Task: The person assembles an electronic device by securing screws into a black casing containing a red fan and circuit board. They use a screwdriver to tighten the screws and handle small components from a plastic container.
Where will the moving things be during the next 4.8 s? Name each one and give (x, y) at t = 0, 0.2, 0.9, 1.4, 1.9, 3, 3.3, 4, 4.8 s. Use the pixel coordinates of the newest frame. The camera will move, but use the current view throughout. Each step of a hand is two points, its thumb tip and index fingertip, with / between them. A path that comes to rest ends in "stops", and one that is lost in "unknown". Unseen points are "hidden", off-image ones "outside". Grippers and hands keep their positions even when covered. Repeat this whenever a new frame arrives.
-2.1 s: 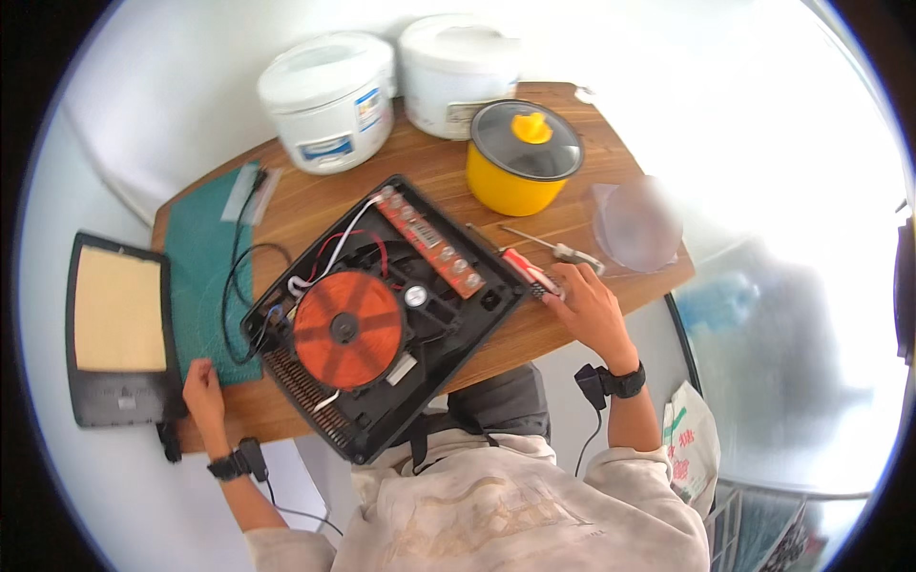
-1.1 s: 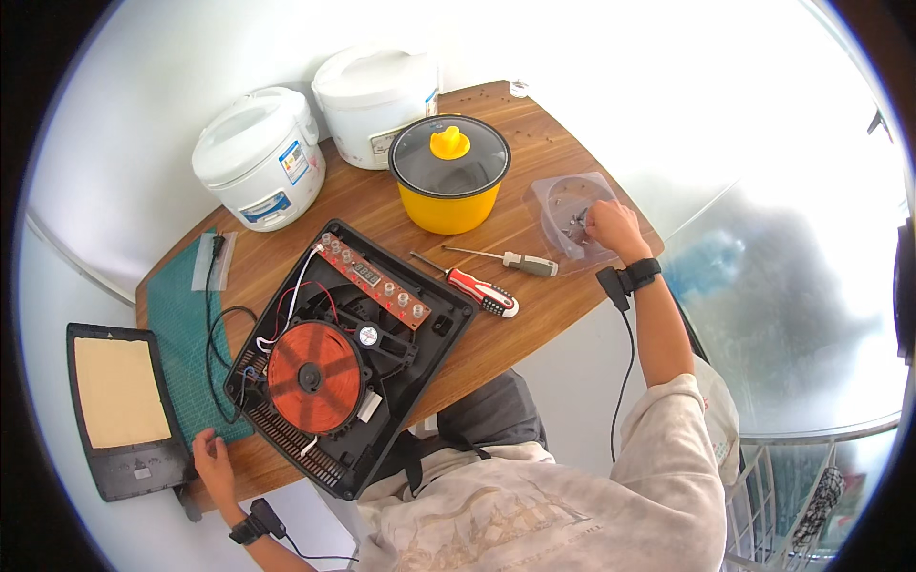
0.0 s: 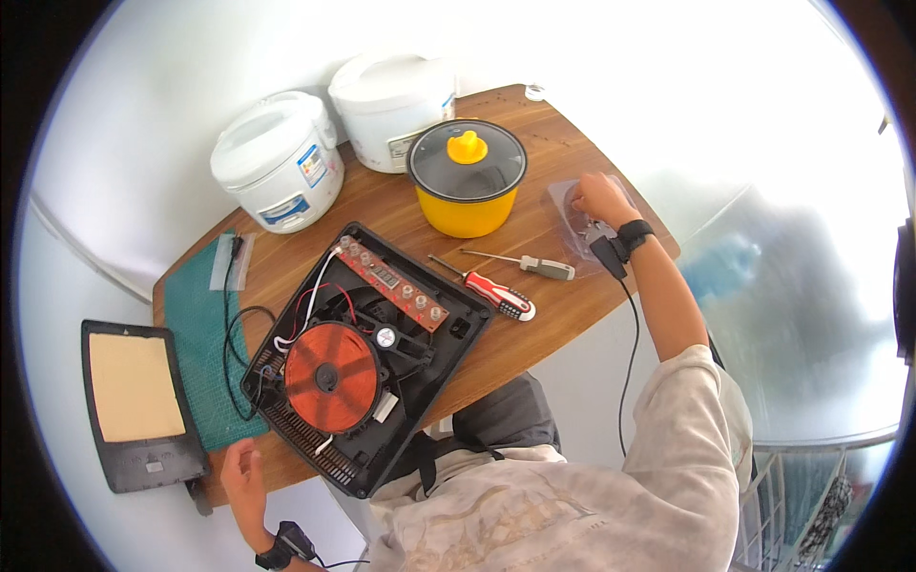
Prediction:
red and white flag-pattern screwdriver: (482, 286) (482, 286) (482, 286) (482, 286) (501, 275) (433, 408) (413, 425) (413, 427) (525, 282)
small silver screw: hidden hidden (352, 429) (351, 451) (312, 445) (331, 440) (339, 451) (337, 449) (298, 426)
left hand: (254, 456)/(250, 446) (260, 455)/(257, 445) (342, 440)/(347, 420) (346, 454)/(351, 445) (305, 448)/(316, 449) (332, 449)/(329, 439) (340, 457)/(334, 447) (334, 454)/(335, 447) (295, 432)/(302, 430)
right hand: (579, 201)/(587, 204) (588, 202)/(592, 203) (364, 433)/(353, 425) (397, 398)/(383, 380) (530, 312)/(527, 277) (479, 416)/(477, 366) (456, 421)/(449, 382) (465, 426)/(453, 385) (545, 310)/(561, 296)

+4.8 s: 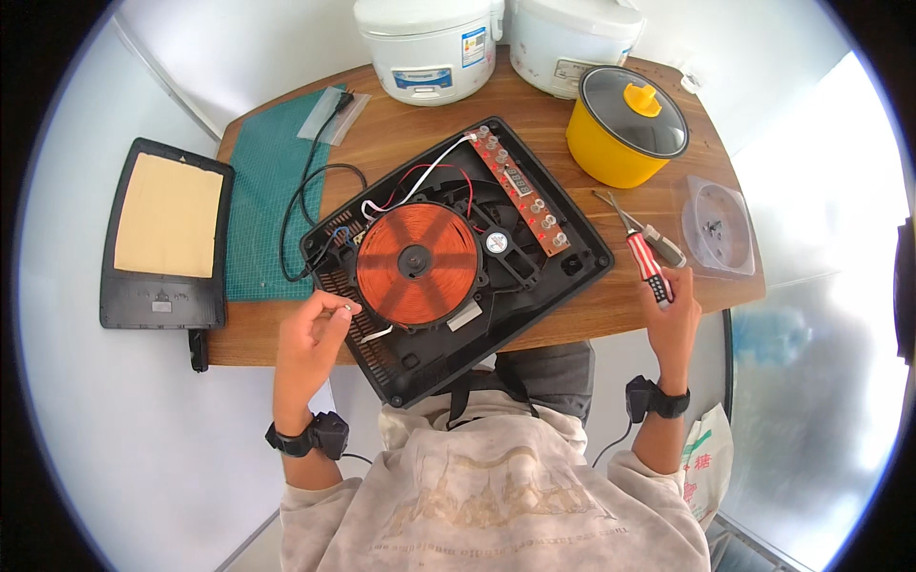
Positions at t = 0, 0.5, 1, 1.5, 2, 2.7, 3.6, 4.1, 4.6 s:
red and white flag-pattern screwdriver: (640, 249) (623, 247) stops
left hand: (345, 312)/(353, 313) (396, 342)/(394, 337) stops
right hand: (646, 284)/(663, 278) (624, 284)/(642, 270) (565, 262)/(566, 247) (500, 265)/(507, 249) (497, 258)/(505, 241) (493, 258)/(506, 224) (494, 255)/(506, 227) (489, 259)/(496, 222) (491, 261)/(501, 218)

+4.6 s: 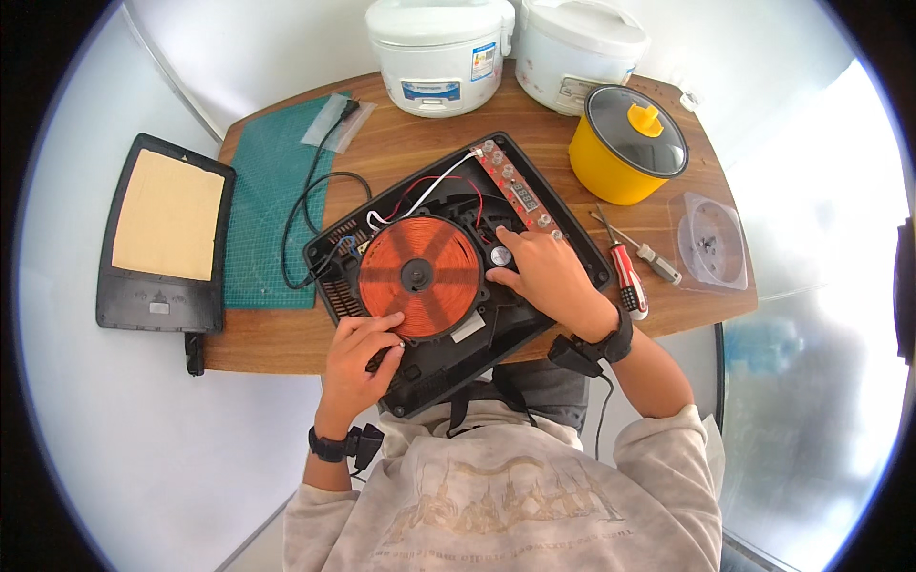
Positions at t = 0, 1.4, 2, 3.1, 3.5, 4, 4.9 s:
small silver screw: hidden (395, 355) (524, 265) hidden hidden hidden hidden
left hand: (397, 350)/(396, 344) (396, 367)/(395, 356) (380, 331)/(382, 320) (407, 326)/(377, 277) (407, 326)/(363, 267) (409, 333)/(359, 277) (400, 336)/(357, 282)
right hand: (492, 274)/(503, 232) (418, 357)/(404, 349) (530, 272)/(533, 262) (496, 290)/(502, 282) (495, 295)/(501, 289) (495, 301)/(501, 295) (488, 327)/(496, 308)

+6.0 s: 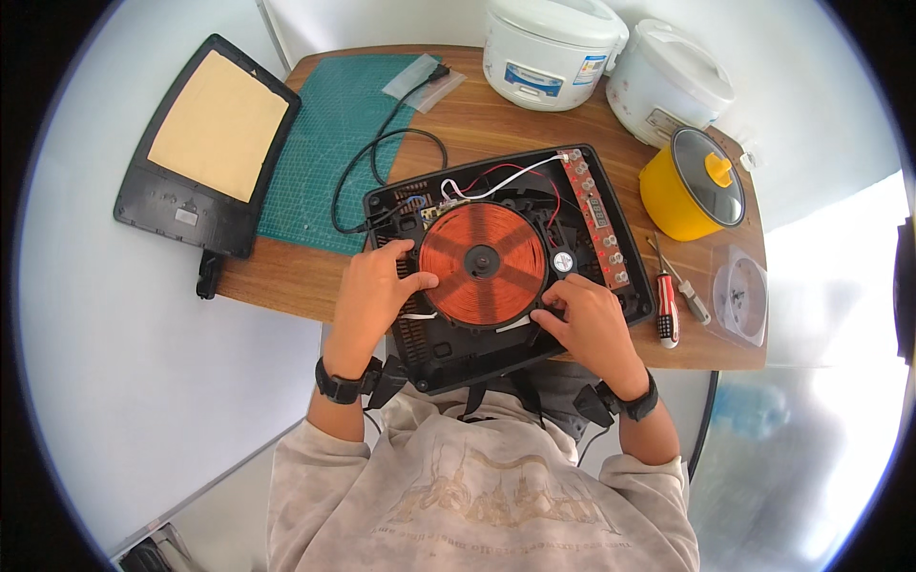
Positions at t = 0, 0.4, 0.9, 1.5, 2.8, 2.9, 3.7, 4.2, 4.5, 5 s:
right hand: (537, 317)/(550, 305) (537, 317)/(551, 305) (547, 310)/(549, 302) (540, 309)/(545, 309) (553, 288)/(553, 283) (546, 277)/(543, 272) (429, 247)/(428, 239) (428, 245)/(429, 241) (426, 241)/(429, 234) (424, 240)/(430, 230)

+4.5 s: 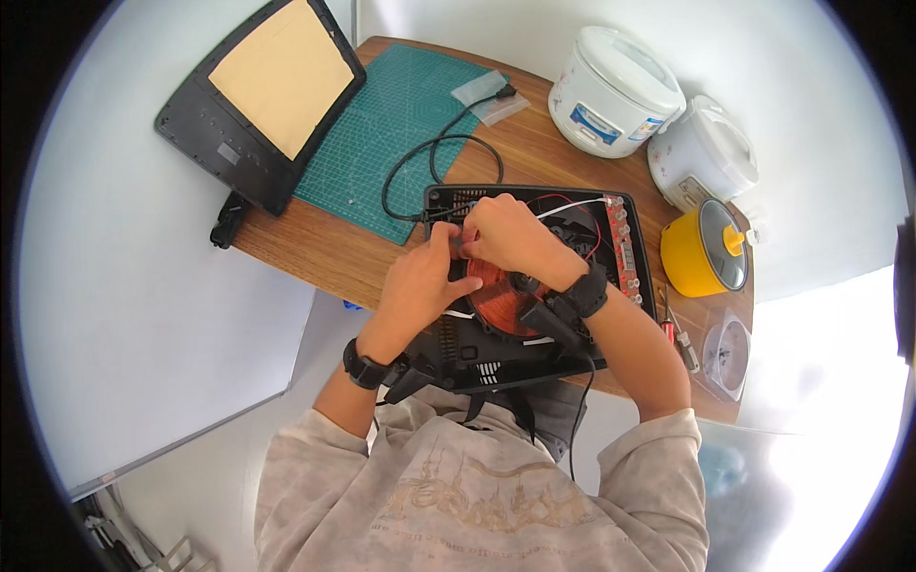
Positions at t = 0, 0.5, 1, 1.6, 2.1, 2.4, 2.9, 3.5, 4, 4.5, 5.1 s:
right hand: (468, 246)/(472, 240) (468, 245)/(474, 237) (482, 256)/(472, 252) (476, 249)/(470, 242) (477, 253)/(479, 249) (481, 253)/(480, 243) (464, 253)/(471, 247) (463, 257)/(470, 248) (463, 264)/(469, 247) (467, 250)/(466, 243) (476, 244)/(470, 240)

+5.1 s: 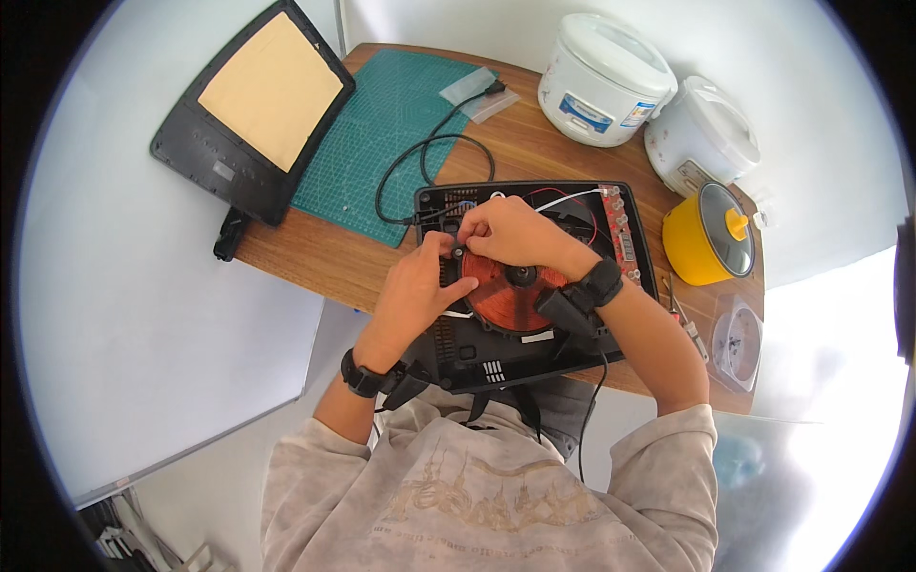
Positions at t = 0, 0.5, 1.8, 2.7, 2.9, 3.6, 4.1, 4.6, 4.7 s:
red and white flag-pattern screwdriver: (677, 317) (677, 317) (590, 238) (487, 215) (478, 216) (463, 190) (459, 208) (453, 197) (452, 203)
right hand: (471, 242)/(465, 239) (540, 276)/(538, 262) (632, 254)/(639, 202) (507, 214)/(506, 179) (486, 227)/(484, 189) (447, 192)/(476, 162) (451, 198)/(464, 171) (446, 215)/(462, 182) (463, 212)/(474, 185)

